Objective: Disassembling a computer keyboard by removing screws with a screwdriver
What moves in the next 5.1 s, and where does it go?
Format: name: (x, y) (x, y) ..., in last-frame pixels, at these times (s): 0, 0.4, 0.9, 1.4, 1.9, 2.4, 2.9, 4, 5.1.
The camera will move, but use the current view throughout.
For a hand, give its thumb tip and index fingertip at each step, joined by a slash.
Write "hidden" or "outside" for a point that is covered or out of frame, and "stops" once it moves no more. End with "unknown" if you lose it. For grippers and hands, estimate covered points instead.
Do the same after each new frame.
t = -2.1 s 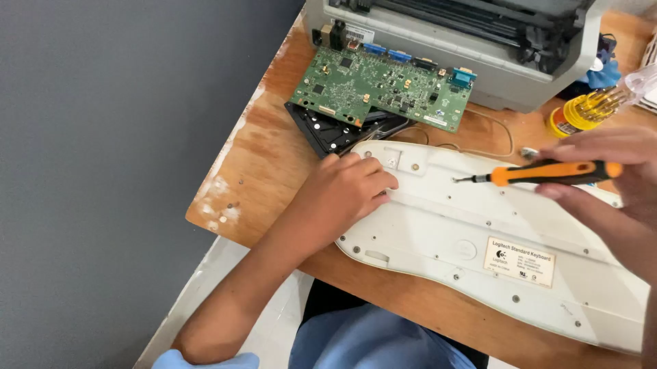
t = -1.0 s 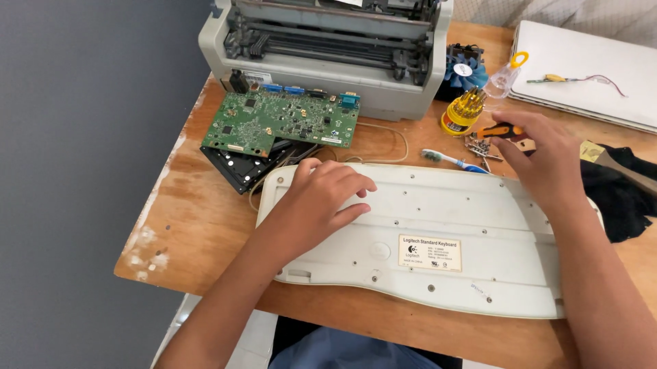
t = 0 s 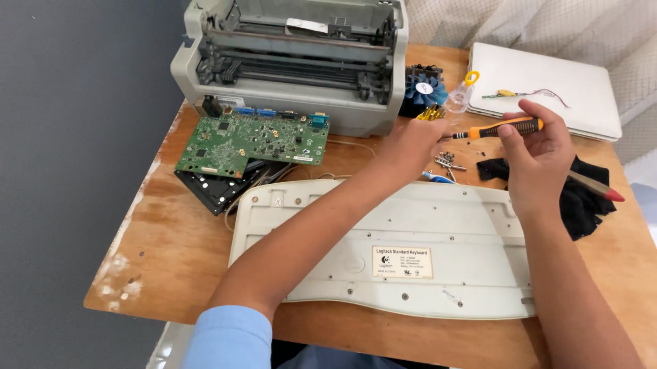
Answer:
orange and black screwdriver: (500, 129) (519, 127) (531, 123) (485, 185) (431, 258) (429, 258) (392, 263) (380, 271) (409, 288)
white Logitech keyboard: (395, 249) (395, 249) (399, 245) (416, 236) (415, 229) (414, 229) (410, 227) (399, 223) (399, 223)
left hand: (439, 145)/(441, 147) (424, 146)/(440, 146) (333, 320)/(378, 233) (360, 299)/(406, 228) (372, 260)/(401, 221) (375, 263)/(401, 222) (372, 261)/(399, 229) (373, 279)/(414, 215) (378, 288)/(408, 218)
right hand: (506, 124)/(523, 103) (521, 120)/(543, 105) (563, 114)/(557, 111) unknown

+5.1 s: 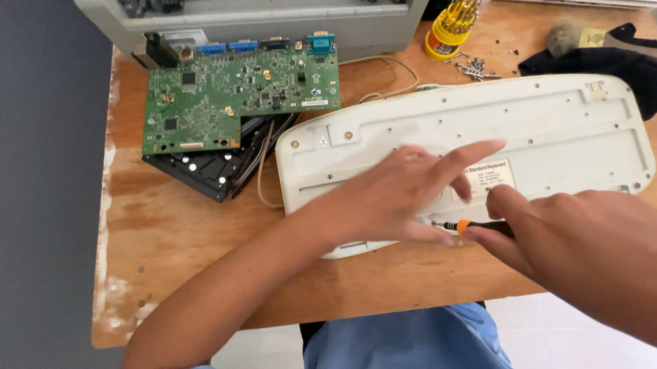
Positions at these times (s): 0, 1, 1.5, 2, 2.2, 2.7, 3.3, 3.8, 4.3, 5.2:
orange and black screwdriver: (480, 229) (458, 228) (448, 228) (445, 229) (442, 227) (442, 223) (455, 224) (439, 223) (420, 221) (479, 227)
left hand: (456, 240)/(489, 150) (417, 243)/(450, 176) (420, 244)/(452, 177) (414, 241)/(451, 178) (416, 243)/(452, 176) (419, 241)/(452, 177) (423, 242)/(452, 175) (421, 240)/(451, 178) (429, 216)/(448, 218) (451, 221)/(449, 214)
right hand: (478, 238)/(523, 224) (491, 218)/(488, 230) (513, 243)/(484, 244) (475, 245)/(455, 247) (471, 242)/(457, 244) (468, 242)/(467, 244) (499, 230)/(489, 232) (460, 248)/(450, 243) (473, 225)/(454, 230) (496, 246)/(505, 219)

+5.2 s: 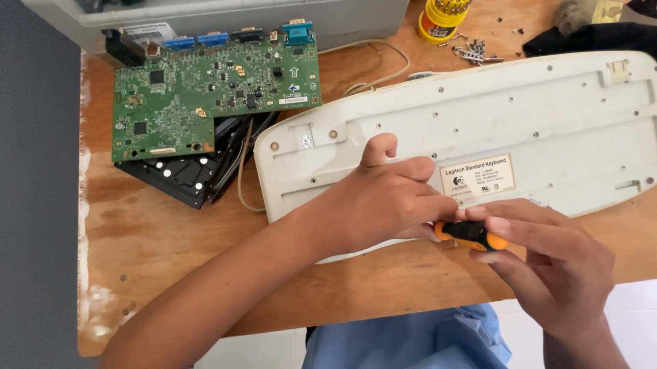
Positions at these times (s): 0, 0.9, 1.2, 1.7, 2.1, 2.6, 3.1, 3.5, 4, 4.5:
orange and black screwdriver: (469, 235) (486, 239) (486, 246) (484, 252) (480, 250) (483, 247) (492, 231) (506, 213) (327, 235) (298, 239)
white Logitech keyboard: (466, 154) (466, 154) (466, 154) (466, 154) (466, 154) (466, 154) (466, 154) (459, 157) (453, 159) (447, 160)
left hand: (441, 226)/(438, 220) (443, 234)/(480, 213) (456, 231)/(472, 230) (452, 224)/(448, 225) (455, 220)/(448, 223) (460, 230)/(459, 210) (447, 242)/(443, 209) (401, 171)/(396, 163) (397, 152)/(394, 151) (396, 147)/(391, 152)
right hand: (487, 257)/(495, 228) (488, 264)/(532, 233) (481, 263)/(533, 243) (487, 272)/(531, 255) (502, 263)/(512, 259) (519, 250)/(502, 259) (478, 241)/(529, 215) (483, 225)/(531, 189) (332, 260)/(342, 219) (313, 264)/(301, 234)

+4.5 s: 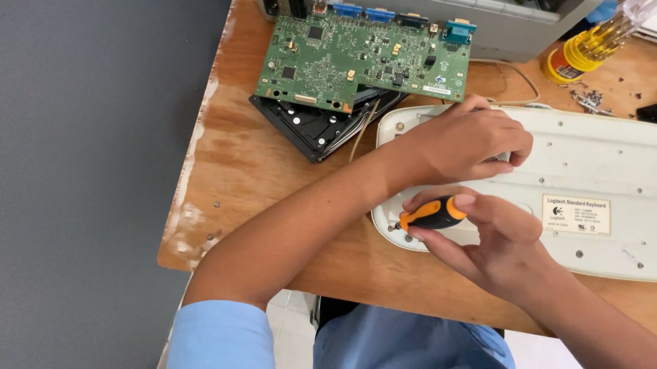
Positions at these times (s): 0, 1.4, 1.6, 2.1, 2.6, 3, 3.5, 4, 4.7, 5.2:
orange and black screwdriver: (431, 214) (454, 216) (449, 219) (443, 218) (458, 221) (466, 226) (460, 218) (463, 226) (470, 220) (461, 226)
white Logitech keyboard: (556, 190) (570, 151) stops
left hand: (507, 164)/(504, 166) (452, 230)/(448, 209) (446, 230)/(435, 214) (432, 228)/(432, 214) (456, 237)/(454, 208) (438, 229)/(451, 210) (443, 226)/(453, 210) (442, 231)/(444, 215) (444, 229)/(463, 199) (448, 232)/(444, 216)
right hand: (424, 244)/(460, 208) (458, 235)/(486, 215) (462, 235)/(474, 221) (474, 216)/(455, 227) (473, 238)/(466, 220) (492, 236)/(464, 231) (483, 232)/(484, 211) (503, 226)/(474, 222) (502, 237)/(484, 216) (516, 226)/(473, 223)

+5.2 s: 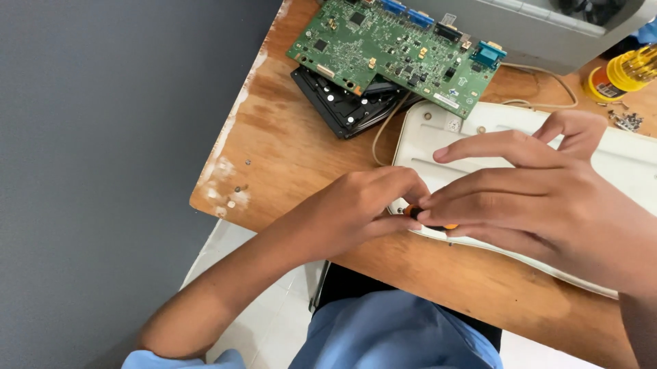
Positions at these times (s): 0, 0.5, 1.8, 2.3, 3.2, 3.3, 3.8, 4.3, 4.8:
left hand: (417, 226)/(417, 209) (414, 229)/(419, 206) (417, 228)/(420, 209) (413, 225)/(417, 201) (420, 237)/(420, 180) (420, 237)/(414, 181) (424, 234)/(426, 177) (411, 233)/(454, 139) (416, 234)/(444, 169)
right hand: (467, 224)/(432, 213) (444, 238)/(441, 208) (449, 252)/(434, 223) (476, 234)/(417, 223) (442, 244)/(434, 215) (443, 242)/(426, 212) (479, 227)/(422, 222) (467, 250)/(418, 235) (442, 241)/(446, 221)

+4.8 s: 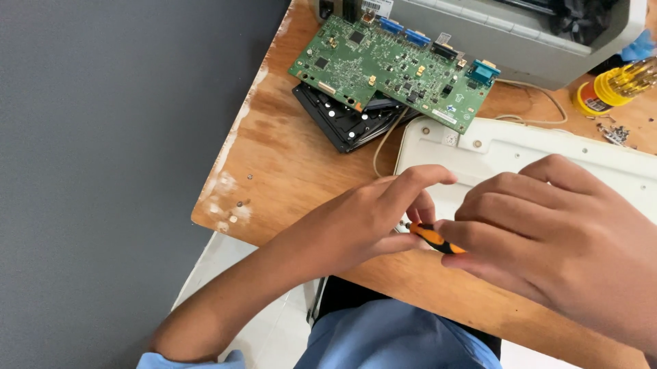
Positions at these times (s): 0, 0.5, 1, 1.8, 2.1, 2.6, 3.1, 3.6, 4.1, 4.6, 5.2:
orange and black screwdriver: (435, 239) (438, 230) (462, 214) outside outside outside outside outside outside outside (604, 261)
white Logitech keyboard: (570, 209) (570, 209) (570, 209) (570, 209) (570, 209) (570, 209) (570, 209) (564, 222) stops
left hand: (423, 248)/(450, 185) (436, 248)/(456, 189) (416, 235)/(432, 189) (572, 154)/(601, 118) (656, 113)/outside (607, 95)/(628, 103) (635, 158)/outside (543, 241)/(592, 196) (545, 240)/(594, 197) (541, 240)/(590, 197) (542, 240)/(588, 198)
right hand: (451, 257)/(454, 236) (451, 249)/(457, 223) (483, 238)/(466, 205) outside outside outside outside outside outside outside (573, 271)/outside

